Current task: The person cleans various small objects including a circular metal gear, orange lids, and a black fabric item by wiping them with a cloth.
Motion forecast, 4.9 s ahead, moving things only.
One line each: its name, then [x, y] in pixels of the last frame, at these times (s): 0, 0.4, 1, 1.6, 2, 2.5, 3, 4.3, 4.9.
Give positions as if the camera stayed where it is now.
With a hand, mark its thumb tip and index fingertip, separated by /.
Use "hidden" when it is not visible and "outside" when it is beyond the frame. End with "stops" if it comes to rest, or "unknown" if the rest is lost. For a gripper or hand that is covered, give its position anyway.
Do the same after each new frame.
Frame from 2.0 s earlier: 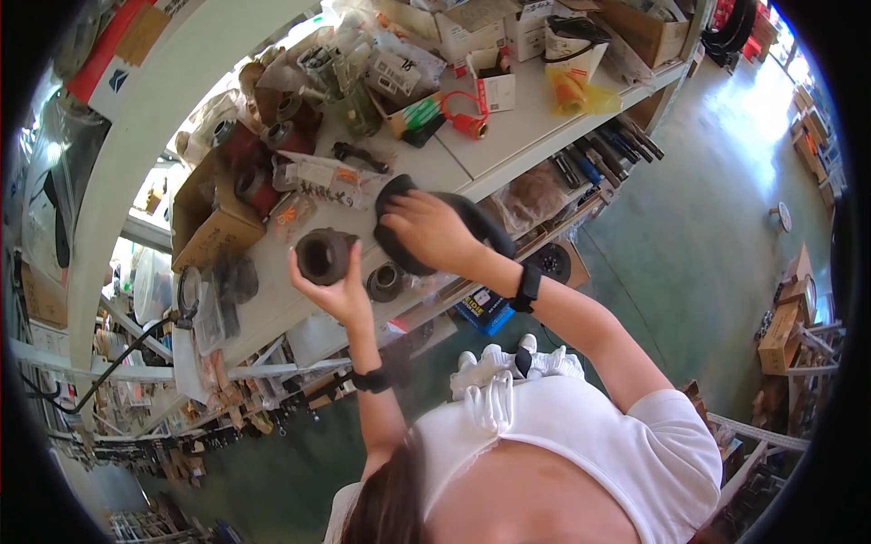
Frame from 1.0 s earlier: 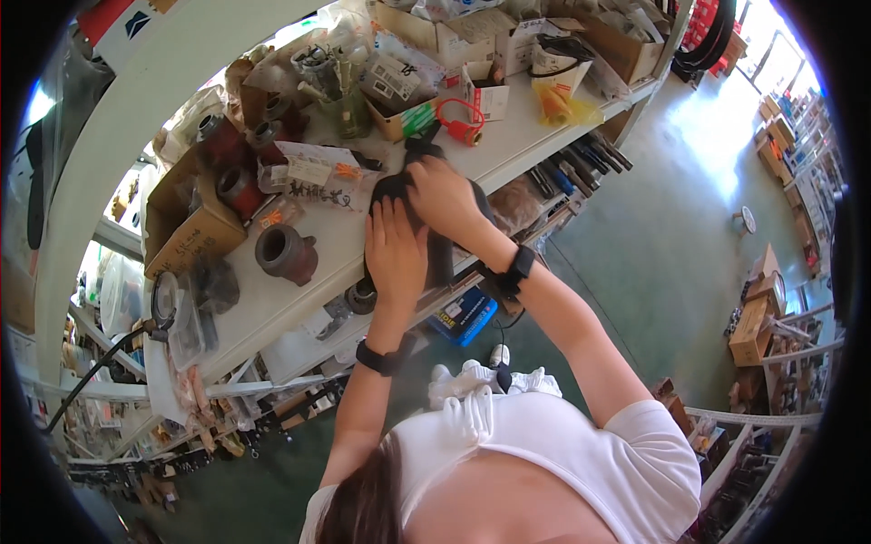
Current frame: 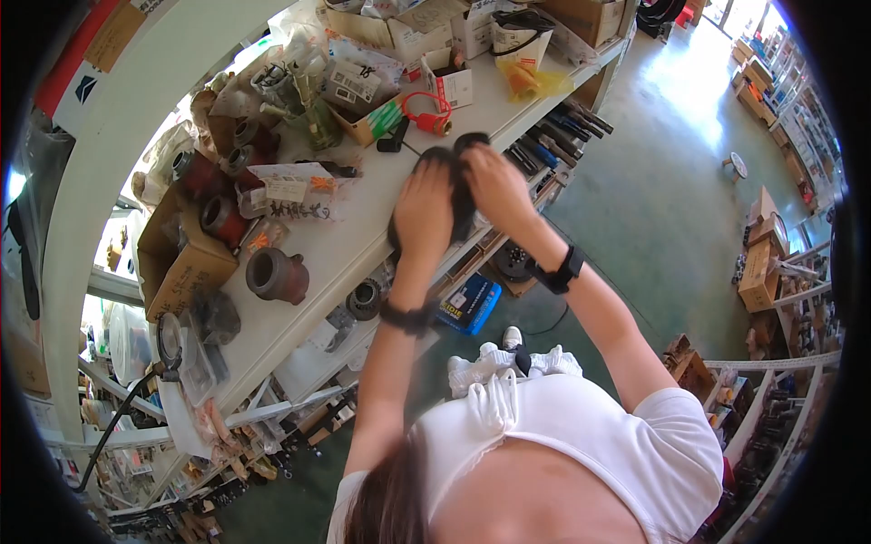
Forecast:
black cloth: [453, 190] [483, 174] [493, 142] [430, 211] [411, 216] [460, 180] [375, 266] [420, 216] [389, 235]
clear labeled bag of small metal parts: [295, 192] [295, 192] [295, 192] [295, 192] [295, 192] [295, 192] [295, 192] [285, 201] [313, 255]
small white printed carton: [448, 82] [448, 82] [421, 74] [431, 71] stops
left hand: [449, 189]/[442, 167] [470, 169]/[467, 148] [477, 136]/[458, 115] [387, 244]/[380, 223] [395, 222]/[381, 207] [449, 184]/[443, 164] [353, 274]/[355, 252] [309, 217]/[287, 212] [312, 306]/[297, 292]
right hand: [469, 177]/[467, 161] [493, 154]/[491, 141] [460, 104]/[455, 89] [414, 206]/[408, 182] [403, 211]/[385, 191] [468, 166]/[454, 148] [392, 249]/[383, 239] [429, 201]/[420, 186] [394, 252]/[376, 235]

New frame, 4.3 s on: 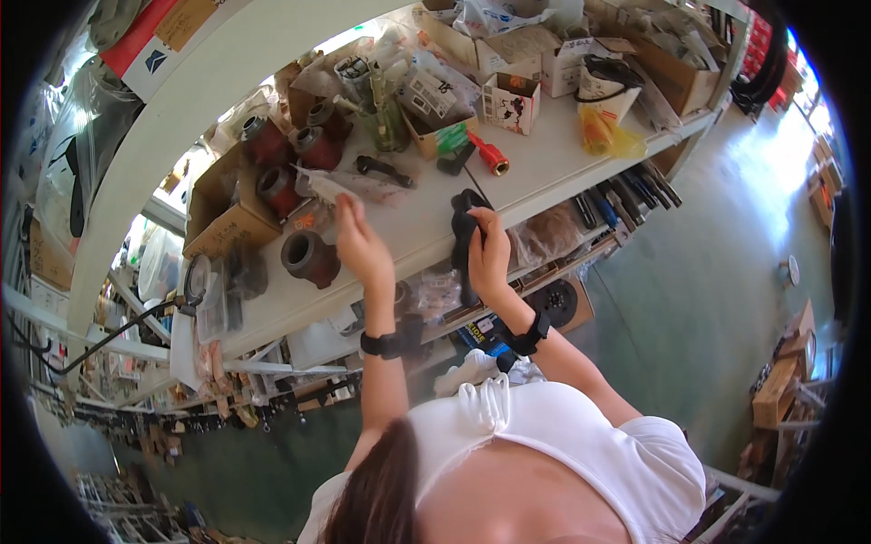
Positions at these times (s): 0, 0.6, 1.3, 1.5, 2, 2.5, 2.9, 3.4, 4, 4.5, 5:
black cloth: [465, 242] [429, 252] [458, 263] [466, 266] [529, 185] [424, 254] [445, 283] [413, 244] [458, 258] [372, 323] [335, 369]
clear labeled bag of small metal parts: [343, 190] [354, 248] [387, 201] [420, 192] [379, 210] [379, 210] [379, 210] [379, 210] [379, 210] [406, 220] [332, 194]
left hand: [362, 211]/[344, 200] [338, 293]/[330, 276] [412, 250]/[403, 226] [440, 241]/[439, 208] [436, 267]/[416, 233] [438, 290]/[428, 260] [432, 291]/[423, 284] [401, 226]/[387, 197] [452, 261]/[446, 246] [314, 346]/[317, 338] [289, 372]/[298, 367]
right hand: [479, 230]/[474, 213] [430, 268]/[417, 249] [413, 233]/[403, 220] [458, 203]/[435, 198] [560, 160]/[548, 137] [425, 248]/[420, 237] [440, 232]/[443, 226] [430, 241]/[426, 217] [459, 226]/[449, 207] [453, 229]/[470, 208] [359, 182]/[366, 173]

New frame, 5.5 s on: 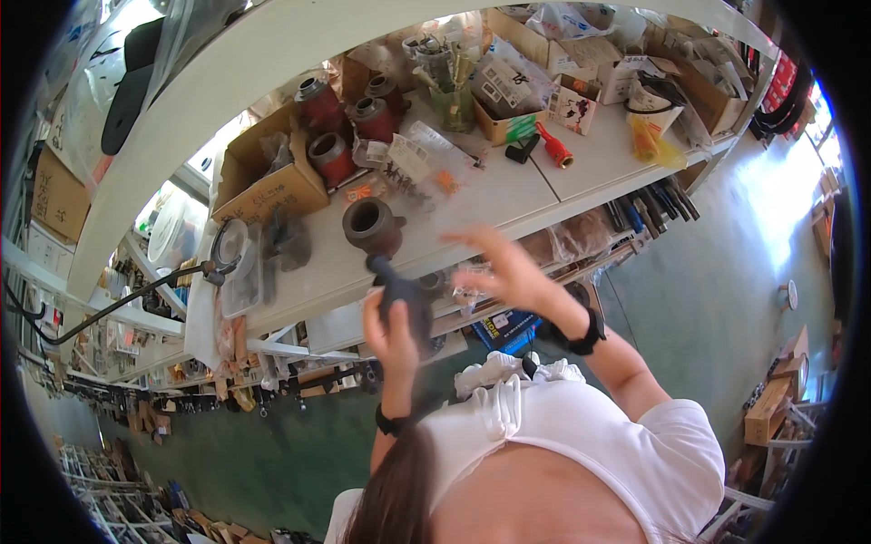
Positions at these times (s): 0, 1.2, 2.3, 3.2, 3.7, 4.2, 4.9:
black cloth: [406, 302] [530, 243] [504, 209] [495, 218] [581, 239] [569, 217] [423, 262]
clear labeled bag of small metal parts: [427, 163] [437, 183] [444, 233] [444, 233] [396, 182] [437, 142] [425, 169]
left hand: [396, 304]/[387, 290] [471, 235]/[468, 213] [458, 254]/[455, 234] [459, 267]/[455, 238] [414, 216]/[402, 195] [483, 198]/[441, 161] [462, 297]/[445, 275]
right hand: [459, 275]/[453, 226] [512, 207]/[513, 172] [460, 166]/[455, 147] [451, 175]/[449, 161] [590, 201]/[596, 192] [568, 217]/[581, 190] [433, 292]/[425, 257]

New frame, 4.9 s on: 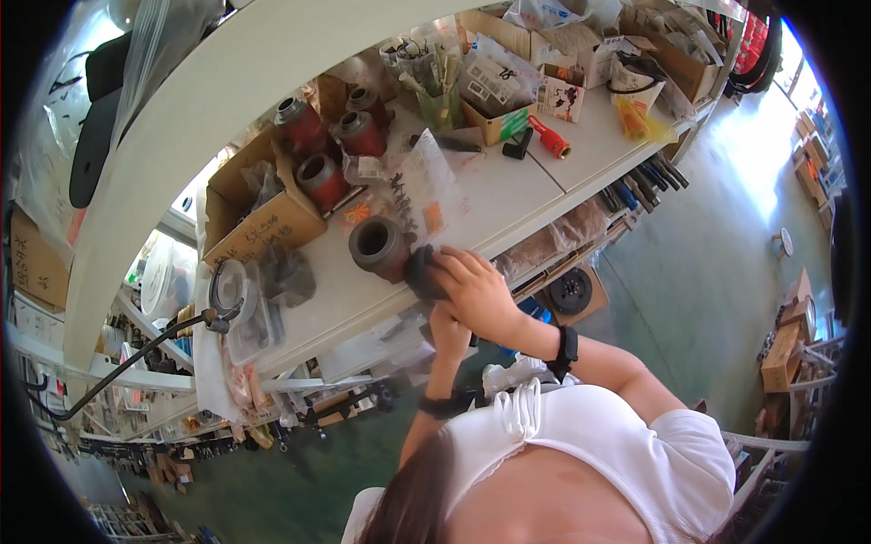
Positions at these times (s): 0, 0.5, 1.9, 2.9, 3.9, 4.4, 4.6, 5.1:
black cloth: [431, 276] [514, 255] [715, 340] [761, 353] [762, 394] [804, 345] [810, 368] [816, 381]
left hand: [476, 304]/[454, 285] [527, 306]/[519, 285] [698, 357]/[691, 348] [788, 230]/[783, 255] [824, 237]/[818, 246] [807, 272]/[809, 280] [803, 344]/[805, 345] unknown
right hand: [448, 305]/[435, 271] [520, 274]/[521, 244] [729, 338]/[735, 326] [767, 347]/[767, 348] [766, 395]/[766, 397] [803, 363]/[809, 359] [812, 378]/[817, 377] unknown

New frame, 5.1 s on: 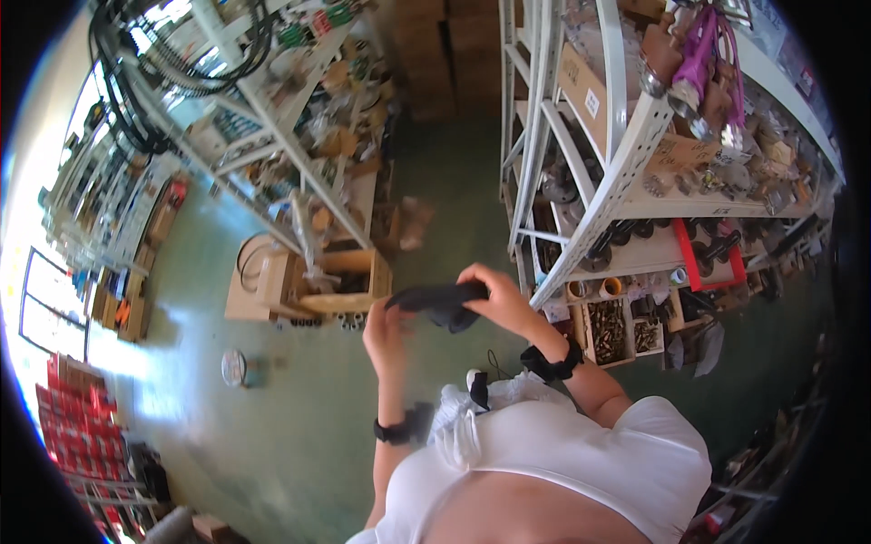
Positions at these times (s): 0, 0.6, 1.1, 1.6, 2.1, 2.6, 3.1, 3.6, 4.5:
black cloth: [441, 302] [429, 212] [482, 135] [495, 80] [437, 67] [350, 67] [329, 75] stops
left hand: [398, 306]/[400, 298] [407, 195]/[411, 181] [459, 137]/[465, 124] [475, 86]/[480, 74] [433, 64]/[430, 50] [346, 79]/[342, 81] [335, 89]/[332, 91] [336, 87]/[334, 90] [346, 84]/[344, 88]
right hand: [464, 307]/[462, 285] [440, 215]/[448, 202] [508, 147]/[515, 135] [512, 92]/[517, 78] [457, 68]/[459, 59] [355, 66]/[338, 55] [321, 89]/[304, 84] [318, 86]/[305, 87] [324, 81]/[312, 84]

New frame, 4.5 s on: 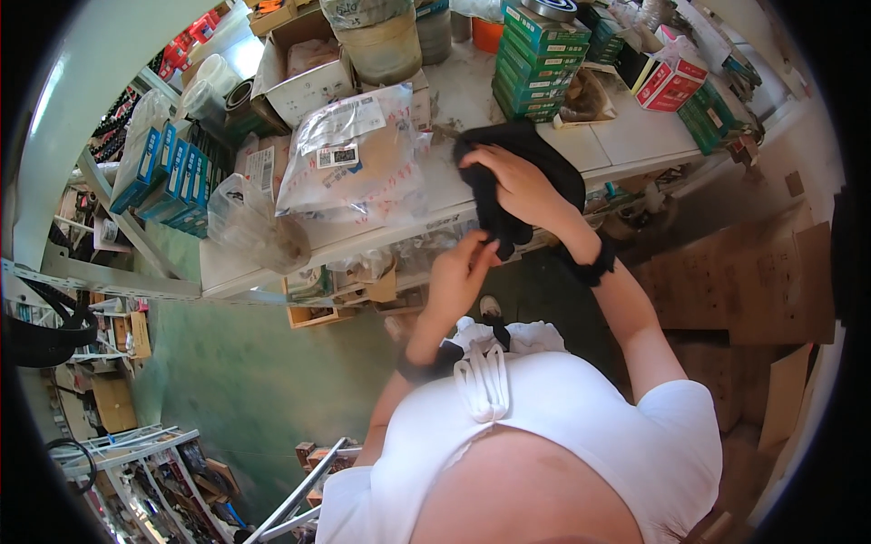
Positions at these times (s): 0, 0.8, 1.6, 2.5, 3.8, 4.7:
black cloth: [514, 180] [505, 179] [495, 180] [487, 183] [484, 203] [482, 193]
left hand: [493, 249]/[488, 243] [485, 256]/[480, 248] [483, 252]/[478, 244] [471, 254]/[469, 249] [430, 279]/[423, 267] [480, 203]/[456, 168]
right hand: [501, 181]/[473, 166] [508, 185]/[476, 172] [510, 181]/[476, 155] [503, 180]/[473, 154] [489, 221]/[470, 194] [500, 213]/[499, 174]

